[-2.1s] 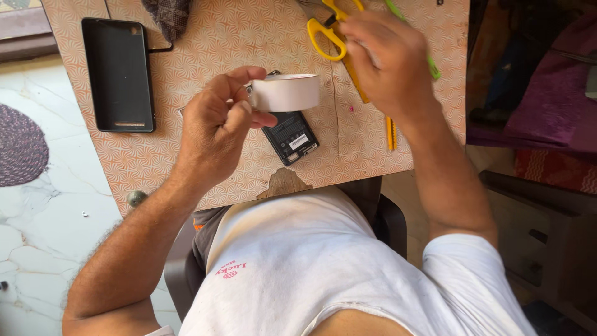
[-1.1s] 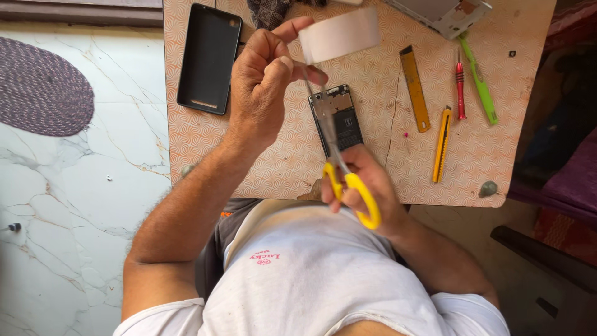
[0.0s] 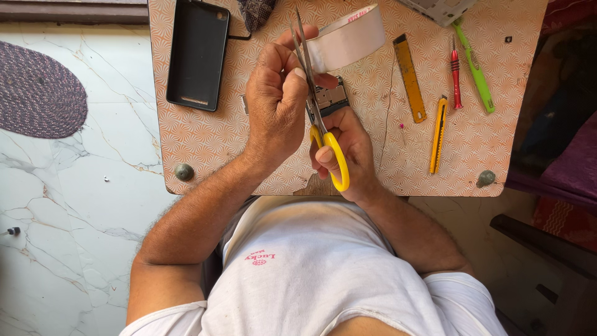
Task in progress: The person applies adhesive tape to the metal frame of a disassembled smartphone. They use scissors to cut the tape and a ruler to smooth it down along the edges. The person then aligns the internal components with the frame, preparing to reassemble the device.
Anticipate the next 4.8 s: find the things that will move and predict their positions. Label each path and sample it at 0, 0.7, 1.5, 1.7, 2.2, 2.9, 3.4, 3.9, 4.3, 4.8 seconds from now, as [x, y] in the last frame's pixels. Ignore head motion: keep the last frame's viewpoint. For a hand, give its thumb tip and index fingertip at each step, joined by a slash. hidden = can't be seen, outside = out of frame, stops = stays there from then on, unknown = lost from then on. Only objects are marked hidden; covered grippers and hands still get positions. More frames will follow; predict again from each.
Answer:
roll of clear tape: [347, 39] [342, 45] outside [289, 22] stops
yellow-handled scissors: [323, 135] [340, 124] [324, 3] [323, 6] [335, 33] stops
silver phone back frame: [438, 8] [438, 8] [438, 8] [438, 8] [438, 8] [438, 8] [438, 8] [455, 31] [478, 34] [438, 51]
left hand: [293, 73]/[309, 58] [289, 74]/[289, 79] [236, 6]/[250, 6] outside [274, 66]/[282, 43] [303, 80]/[338, 54] [318, 89]/[320, 64] [327, 99]/[327, 74] [349, 103]/[347, 83] [360, 85]/[360, 81]
right hand: [324, 153]/[320, 131] [357, 150]/[329, 121] outside outside [319, 31]/[327, 22] [322, 79]/[326, 71] [415, 64]/[442, 31] [408, 68]/[446, 17] [421, 63]/[463, 19] [411, 110]/[443, 87]

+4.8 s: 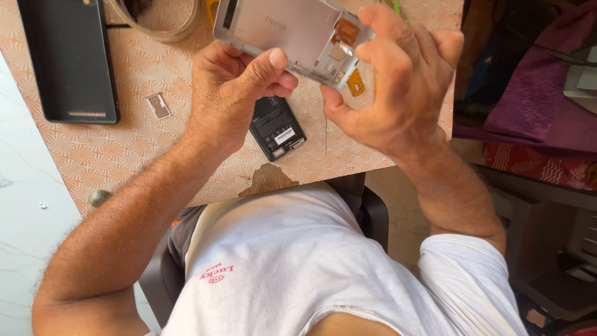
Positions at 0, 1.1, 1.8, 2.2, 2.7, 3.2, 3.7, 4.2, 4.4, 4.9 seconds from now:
silver phone back frame: [289, 33] [180, 16] [170, 15] [137, 11] [142, 13] [148, 15] [154, 25] [149, 25] [152, 24] [178, 16]
small piece of clear tape: hidden hidden hidden hidden hidden hidden [322, 90] [314, 88] [313, 91] [339, 40]
left hand: [277, 56]/[280, 49] [261, 67]/[271, 59] [263, 69]/[270, 58] [258, 72]/[265, 57] [265, 76]/[269, 60] [264, 77]/[269, 62] [273, 84]/[275, 69] [274, 85]/[274, 75] [273, 84]/[274, 74] [263, 76]/[267, 57]
right hand: [344, 79]/[369, 51] [317, 79]/[344, 76] [307, 75]/[333, 71] [313, 77]/[335, 79] [315, 79]/[342, 72] [314, 83]/[348, 71] [318, 79]/[331, 79] [312, 81]/[322, 81] [315, 82]/[320, 80] [360, 89]/[425, 69]

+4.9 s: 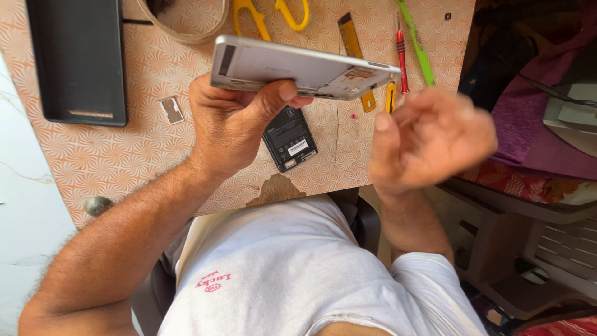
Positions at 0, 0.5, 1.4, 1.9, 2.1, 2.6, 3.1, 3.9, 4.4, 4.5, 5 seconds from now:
silver phone back frame: [300, 70] [296, 64] [306, 72] [300, 68] [295, 62] [324, 48] [280, 81] [278, 77] [283, 68] [285, 72] [290, 83]
small piece of clear tape: [369, 63] [401, 12] [388, 10] [395, 9] [400, 8] hidden hidden hidden hidden hidden [334, 92]
left hand: [290, 92]/[294, 73] [287, 83]/[291, 67] [291, 88]/[288, 73] [288, 83]/[287, 69] [284, 81]/[284, 64] [221, 69]/[298, 51] [276, 71]/[284, 81] [272, 78]/[283, 71] [271, 78]/[285, 65] [276, 83]/[288, 69] [263, 104]/[297, 81]
right hand: [381, 111]/[451, 102] [348, 82]/[394, 23] [322, 80]/[376, 32] [343, 77]/[386, 30] [348, 68]/[392, 21] [368, 36]/outside [320, 60]/outside [384, 59]/[376, 33] [373, 70]/[358, 71] [362, 74]/[348, 81] [373, 81]/[360, 93]

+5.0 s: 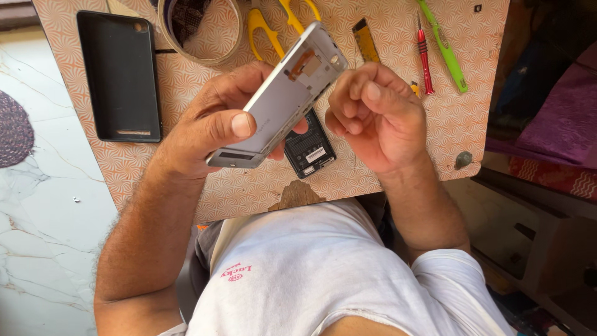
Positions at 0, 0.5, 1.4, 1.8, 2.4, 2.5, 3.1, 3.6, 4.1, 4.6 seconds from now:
silver phone back frame: [280, 99] [285, 99] [296, 100] [299, 101] [306, 102] [308, 102] [310, 105] [309, 101] [308, 97] [290, 90]
small piece of clear tape: [334, 101] [317, 95] hidden hidden hidden hidden hidden hidden hidden hidden
left hand: [244, 124]/[294, 93] [261, 130]/[292, 100] [286, 142]/[295, 95] [295, 143]/[299, 100] [309, 150]/[301, 102] [310, 151]/[299, 102] [317, 157]/[304, 99] [315, 151]/[305, 103] [313, 148]/[300, 100] [290, 128]/[289, 87]
right hand: [374, 88]/[362, 100] [347, 92]/[336, 96] [336, 84]/[329, 93] [333, 80]/[331, 93] [328, 80]/[330, 91] [328, 81]/[331, 92] [327, 79]/[331, 90] [325, 78]/[327, 82] [326, 74]/[335, 73] [381, 75]/[400, 51]

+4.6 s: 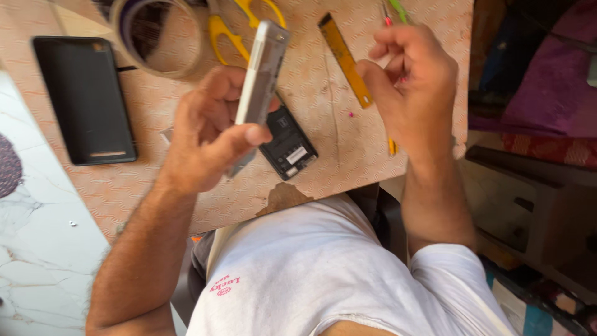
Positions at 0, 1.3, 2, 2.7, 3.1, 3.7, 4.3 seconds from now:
worn yellow metal ruler: [345, 61] [367, 83] [337, 97] [337, 95] [336, 90] [334, 94] [338, 87]
left hand: [260, 133]/[259, 90] [256, 134]/[264, 84] [273, 145]/[260, 76] [280, 147]/[263, 77] stops
right hand: [354, 68]/[369, 42] [363, 78]/[381, 63] [321, 86]/[334, 74] [321, 78]/[331, 75] [321, 77]/[333, 69] [316, 77]/[328, 71] [321, 74]/[331, 69]

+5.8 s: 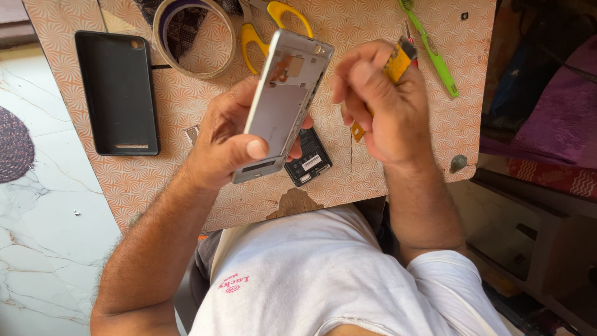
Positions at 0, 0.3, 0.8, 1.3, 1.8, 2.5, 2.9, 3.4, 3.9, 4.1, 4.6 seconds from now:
worn yellow metal ruler: [387, 79] [371, 84] [373, 78] [405, 92] [375, 97] [370, 92] [370, 92] [369, 92] [371, 96] [399, 85] [375, 84]
left hand: [261, 150]/[295, 89] [285, 157]/[298, 98] [284, 154]/[295, 86] [292, 146]/[291, 73] [293, 141]/[283, 64] [296, 141]/[283, 64] [296, 141]/[283, 65] [294, 141]/[284, 66] [295, 140]/[283, 67] [293, 140]/[280, 66] [295, 144]/[288, 71]
right hand: [367, 68]/[348, 76] [323, 84]/[321, 73] [333, 73]/[328, 73] [474, 61]/[390, 77] [351, 84]/[363, 74] [344, 80]/[358, 72] [344, 80]/[358, 73] [343, 82]/[360, 73] [349, 83]/[362, 74] [371, 76]/[386, 69] [352, 73]/[367, 64]

